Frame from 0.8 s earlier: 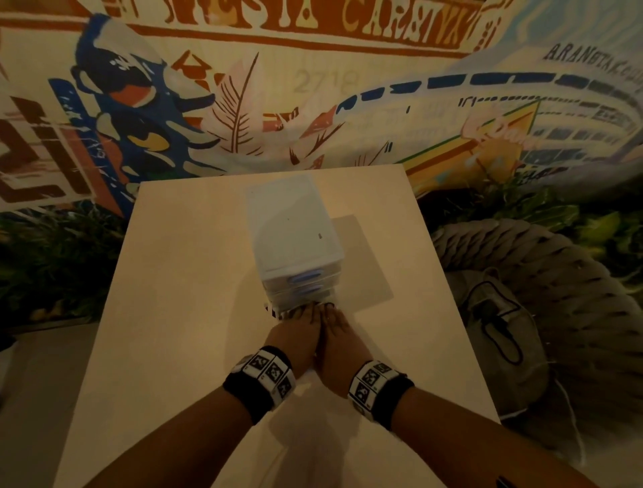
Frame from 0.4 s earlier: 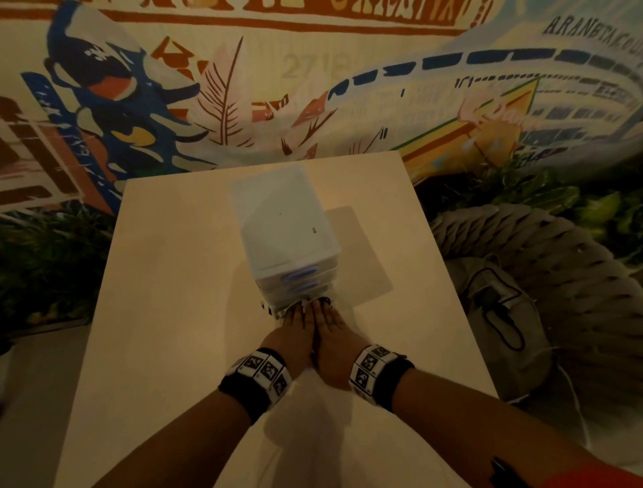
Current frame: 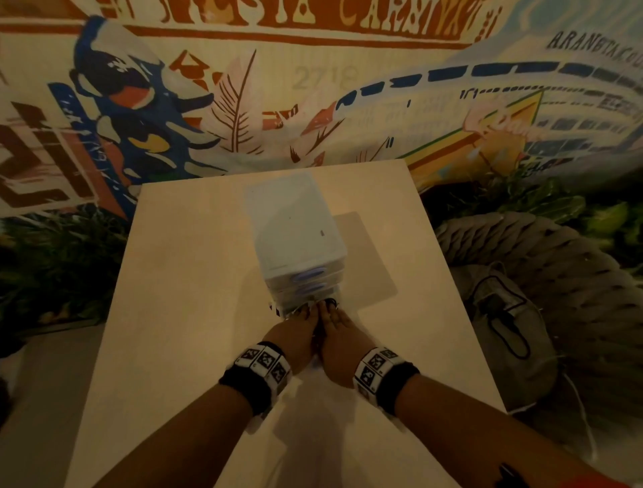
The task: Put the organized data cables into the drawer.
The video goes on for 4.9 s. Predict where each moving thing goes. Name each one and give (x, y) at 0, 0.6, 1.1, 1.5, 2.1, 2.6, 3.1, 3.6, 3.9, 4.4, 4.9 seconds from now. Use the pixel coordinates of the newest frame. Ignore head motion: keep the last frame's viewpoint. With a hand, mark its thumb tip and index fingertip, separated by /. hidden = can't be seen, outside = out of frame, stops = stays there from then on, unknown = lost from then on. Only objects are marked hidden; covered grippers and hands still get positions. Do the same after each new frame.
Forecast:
clear plastic drawer with blue handle: hidden (313, 342) (313, 338) (312, 326) stops
left hand: (323, 338)/(318, 298) (275, 265)/(284, 250) (284, 267)/(283, 237) (284, 267)/(282, 236) (288, 265)/(283, 236) (287, 266)/(284, 236) (287, 266)/(283, 236) (287, 268)/(283, 237) (288, 268)/(283, 237) (288, 267)/(282, 243) (288, 268)/(285, 236)
right hand: (314, 353)/(313, 312) (348, 360)/(348, 366) (334, 363)/(321, 360) (333, 348)/(320, 342) (319, 325)/(316, 298) (314, 339)/(310, 305) (316, 326)/(312, 295) (305, 355)/(312, 306) (308, 355)/(304, 301) stops

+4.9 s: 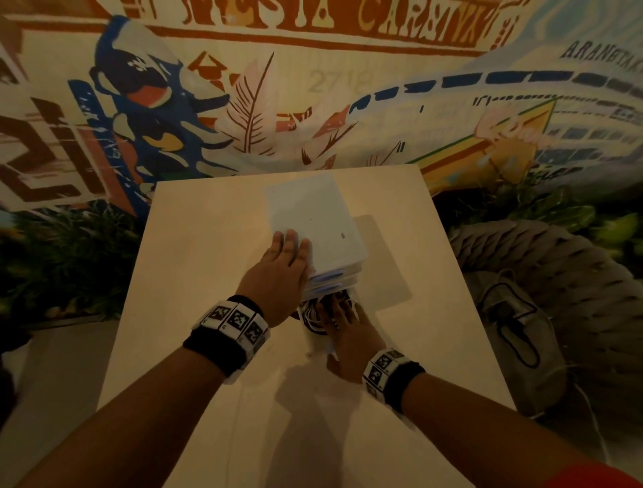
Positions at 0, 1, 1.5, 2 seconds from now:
clear plastic drawer with blue handle: (325, 328) (327, 322) (319, 309) (323, 295)
left hand: (310, 269)/(304, 238) (303, 282)/(299, 266) (308, 270)/(308, 240) (306, 271)/(303, 241)
right hand: (326, 357)/(322, 302) (346, 345)/(337, 337) (333, 319)/(328, 311) (326, 296)/(321, 289)

